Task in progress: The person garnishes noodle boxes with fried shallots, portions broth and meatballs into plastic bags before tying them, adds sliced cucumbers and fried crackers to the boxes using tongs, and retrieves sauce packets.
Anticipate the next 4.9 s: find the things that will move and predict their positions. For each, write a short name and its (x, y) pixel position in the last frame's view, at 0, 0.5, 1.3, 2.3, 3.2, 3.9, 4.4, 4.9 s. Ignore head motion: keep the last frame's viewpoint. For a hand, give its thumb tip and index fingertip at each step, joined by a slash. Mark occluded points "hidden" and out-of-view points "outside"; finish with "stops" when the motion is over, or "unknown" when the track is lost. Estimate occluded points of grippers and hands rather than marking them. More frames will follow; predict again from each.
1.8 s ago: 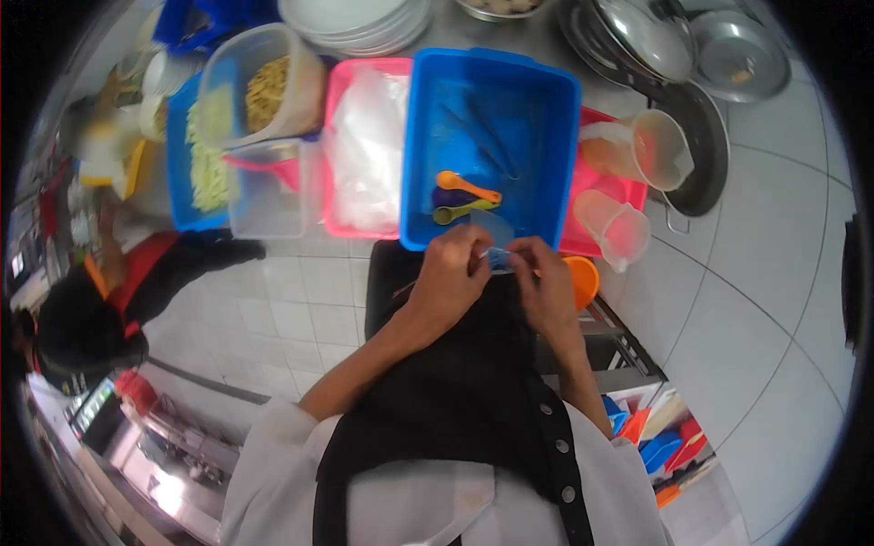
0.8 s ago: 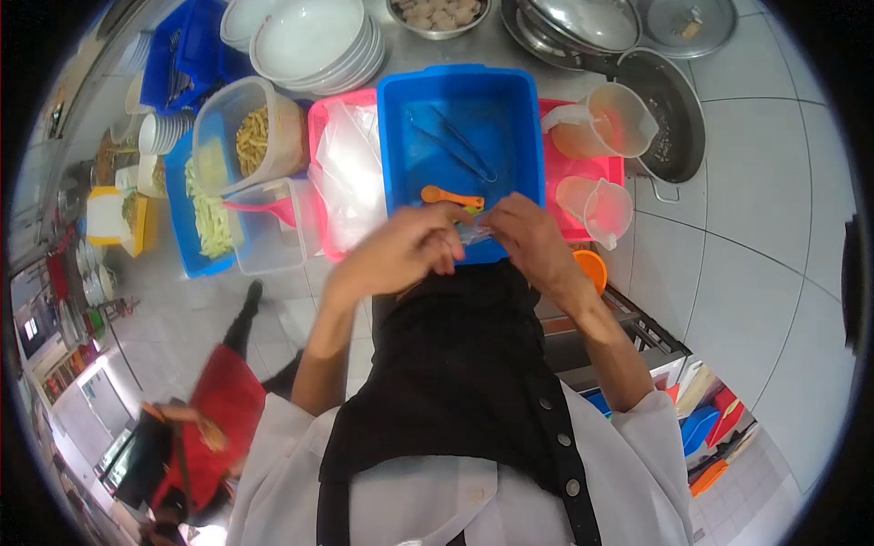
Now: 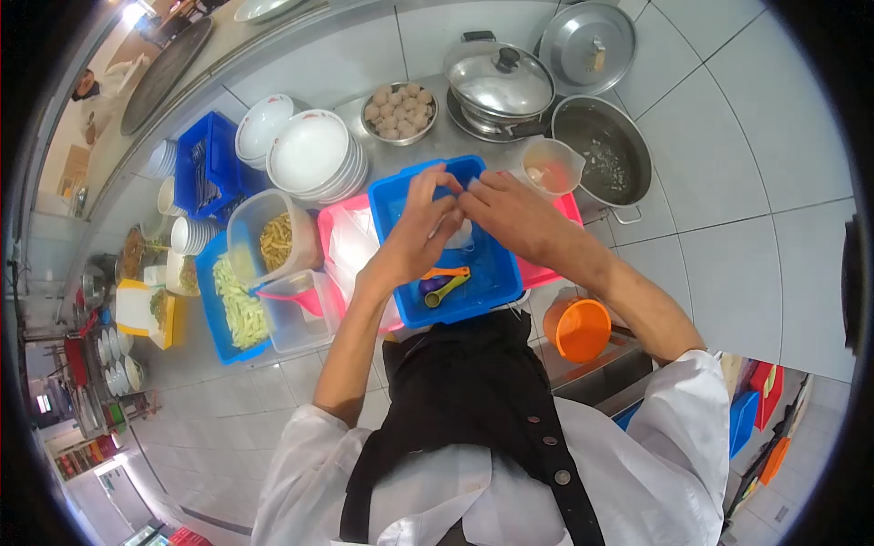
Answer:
small clear plastic bag: (459, 229) (459, 245) (471, 263) (459, 269) (457, 271) (460, 274) (459, 271) (455, 264)
left hand: (461, 225)/(460, 210) (469, 255)/(467, 251) (477, 272)/(477, 264) (470, 279)/(464, 279) (457, 271)/(454, 272) stops
right hand: (481, 213)/(465, 199) (484, 252)/(478, 243) (506, 270)/(500, 264) (480, 272)/(476, 265) (452, 257)/(451, 257) (463, 276)/(460, 268) (464, 274)/(465, 270) (467, 273)/(469, 268)

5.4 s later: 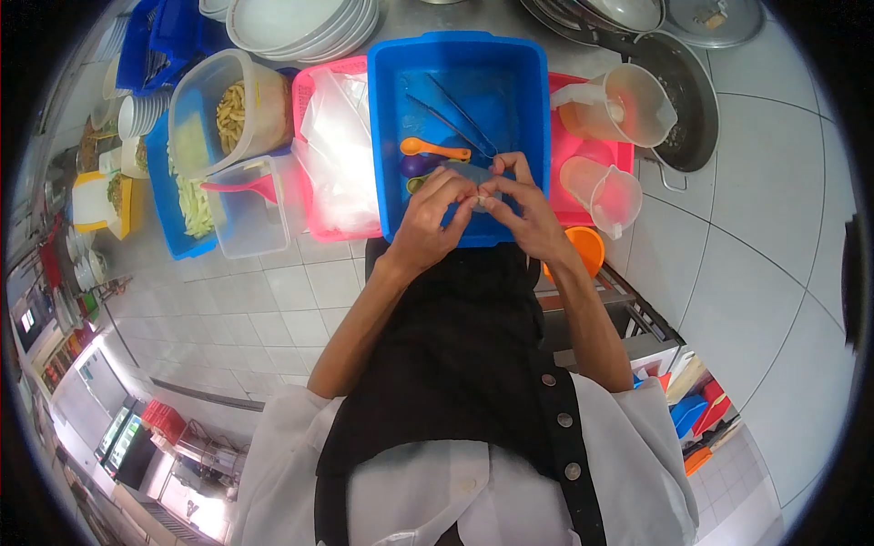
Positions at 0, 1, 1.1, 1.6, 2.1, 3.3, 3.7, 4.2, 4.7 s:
small clear plastic bag: hidden hidden hidden hidden hidden hidden (324, 106) (388, 107) (456, 189)
left hand: (473, 202)/(471, 197) (465, 188)/(461, 184) (464, 186)/(460, 182) (457, 191)/(455, 190) (457, 193)/(453, 192) (365, 186)/(350, 166) (328, 121)/(293, 100) (328, 133)/(282, 96) (410, 164)/(413, 162)
right hand: (481, 205)/(482, 196) (473, 192)/(470, 183) (477, 189)/(475, 175) (467, 195)/(467, 182) (471, 196)/(466, 190) (339, 92)/(338, 91) (325, 92)/(327, 84) (396, 65)/(396, 65) (528, 188)/(531, 174)

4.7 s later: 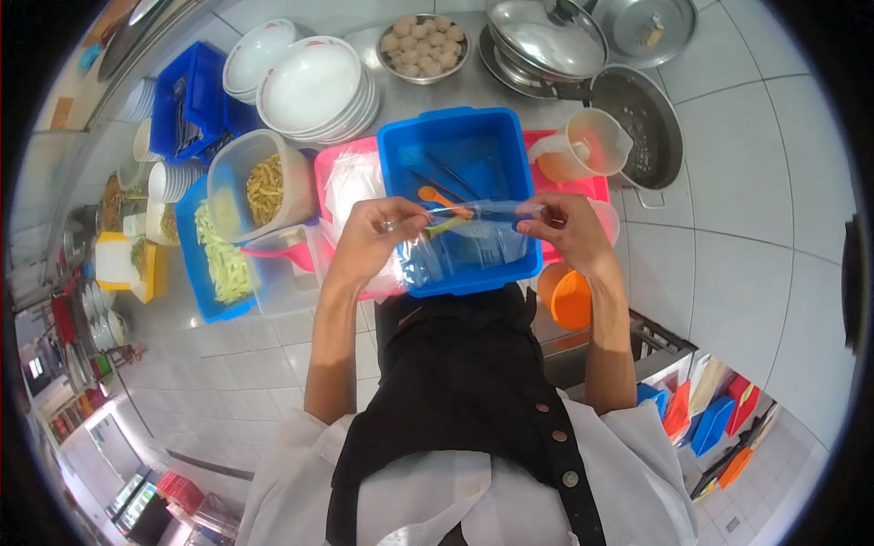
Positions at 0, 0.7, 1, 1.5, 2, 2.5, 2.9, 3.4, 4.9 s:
small clear plastic bag: (464, 238) (502, 232) (480, 217) (498, 250) (495, 233) (494, 225) (470, 258) (491, 264) (494, 264)
small translucent measuring jug: (606, 221) (606, 221) (606, 221) (606, 221) (606, 221) (606, 221) (592, 225) (580, 258) (535, 296)
left hand: (426, 221)/(428, 220) (497, 240)/(498, 250) (442, 227)/(450, 232) (464, 238)/(472, 247) (488, 250)/(485, 255) (473, 250)/(471, 244) (465, 247)/(463, 252) (494, 261)/(479, 259) (494, 279)/(493, 267)
right hand: (520, 229)/(521, 217) (525, 227)/(527, 238) (509, 239)/(504, 248) (479, 271)/(478, 271) (491, 253)/(495, 248) (505, 242)/(505, 230) (590, 257)/(598, 250) (608, 285)/(613, 274) (533, 322)/(542, 305)

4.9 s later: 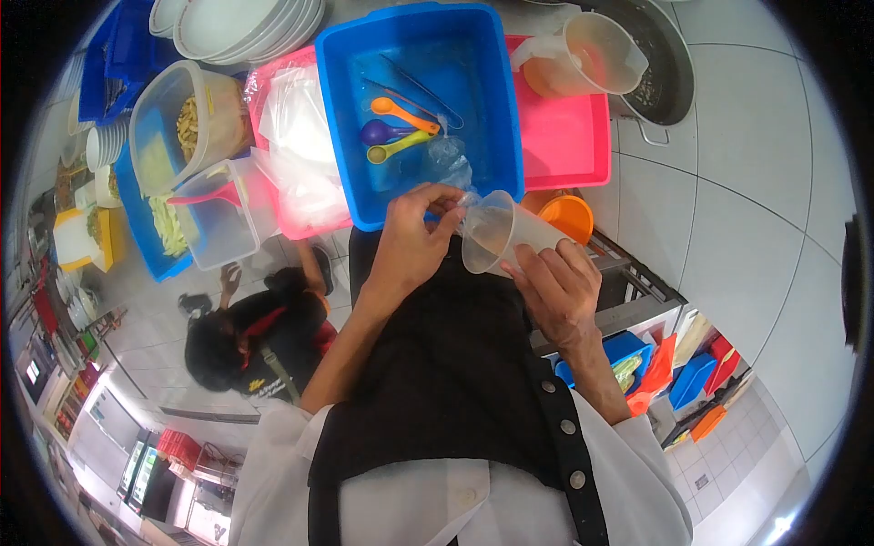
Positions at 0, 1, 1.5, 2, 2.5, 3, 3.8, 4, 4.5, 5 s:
small clear plastic bag: (460, 191) (451, 187) (449, 188) (451, 192) (448, 200) (440, 213) (427, 192) (419, 189) (384, 129) (467, 116)
small translucent measuring jug: (512, 238) (502, 237) (499, 237) (517, 223) (592, 144) stops
left hand: (460, 210)/(460, 195) (453, 213)/(455, 208) (453, 217)/(455, 209) (452, 215)/(454, 210) (443, 208)/(444, 205) (421, 252)/(422, 234) (395, 199)/(391, 188) (395, 180)/(391, 175) (426, 148)/(445, 72) (462, 97)/(458, 123)
right hand: (509, 269)/(522, 251) (493, 273)/(507, 256) (488, 272)/(501, 255) (534, 250)/(543, 232) (602, 191)/(618, 181) (476, 240)/(472, 225) (472, 188)/(463, 178) (456, 174)/(440, 169) (366, 115)/(377, 98) (454, 118)/(485, 107)

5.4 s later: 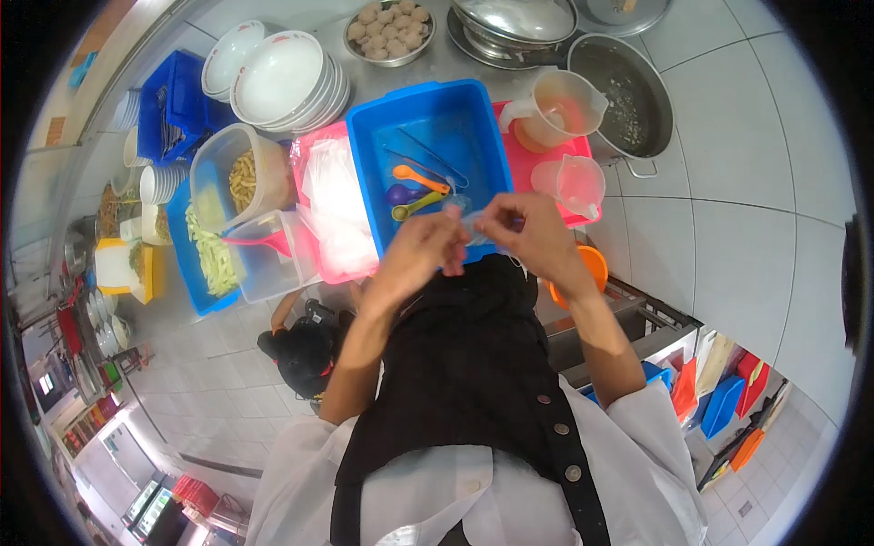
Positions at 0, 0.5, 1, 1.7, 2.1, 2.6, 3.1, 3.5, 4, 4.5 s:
small clear plastic bag: (472, 228) (471, 240) (485, 237) (498, 222) (494, 218) (506, 213) (503, 219) (503, 220) (502, 219) (494, 222)
small translucent measuring jug: (571, 183) (571, 183) (571, 183) (649, 123) (595, 115) (653, 143) (554, 230) (551, 230) (551, 229) (571, 190)
left hand: (462, 220)/(462, 241) (479, 258)/(468, 269) (466, 231)/(476, 241) (493, 223)/(489, 238) (483, 218)/(483, 231) (496, 192)/(499, 205) (501, 204)/(498, 213) (503, 207)/(501, 213) (507, 207)/(503, 214) (485, 214)/(486, 221)
right hand: (479, 224)/(494, 228) (496, 247)/(492, 254) (507, 233)/(495, 242) (669, 129)/(668, 131) (603, 116)/(604, 110) (688, 164)/(690, 156) (578, 261)/(586, 240) (564, 262)/(575, 241) (567, 263)/(574, 241) (597, 224)/(598, 217)

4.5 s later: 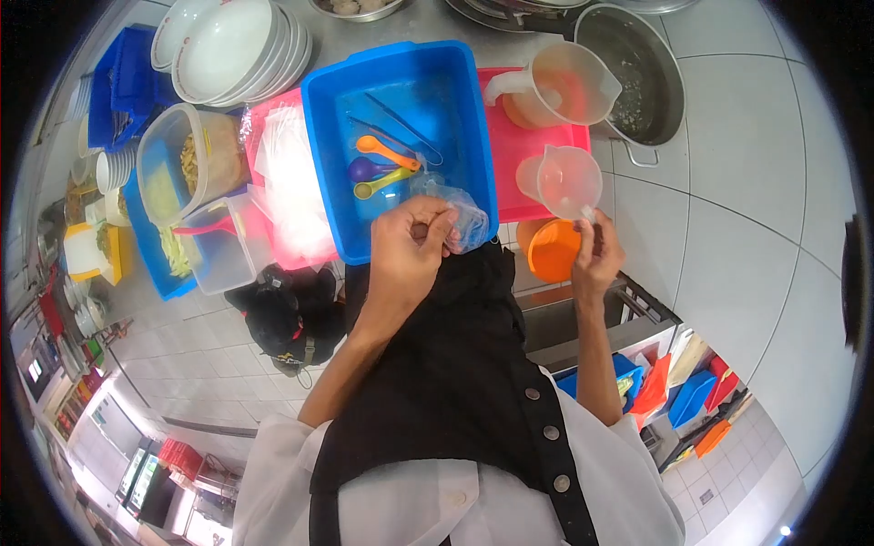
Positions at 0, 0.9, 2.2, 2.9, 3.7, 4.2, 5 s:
small clear plastic bag: (464, 221) (402, 251) (380, 188) (371, 199) (364, 211) (371, 192) (375, 197)
left hand: (453, 212)/(455, 218) (373, 259)/(384, 238) (379, 194)/(373, 181) (377, 221)/(375, 209) (364, 215)/(365, 221) (383, 206)/(381, 202) (368, 197)/(369, 194)
right hand: (586, 222)/(587, 214) (431, 257)/(416, 245) (412, 186)/(394, 166) (413, 185)/(401, 177) (387, 225)/(394, 219) (389, 187)/(388, 180) (376, 189)/(373, 184)

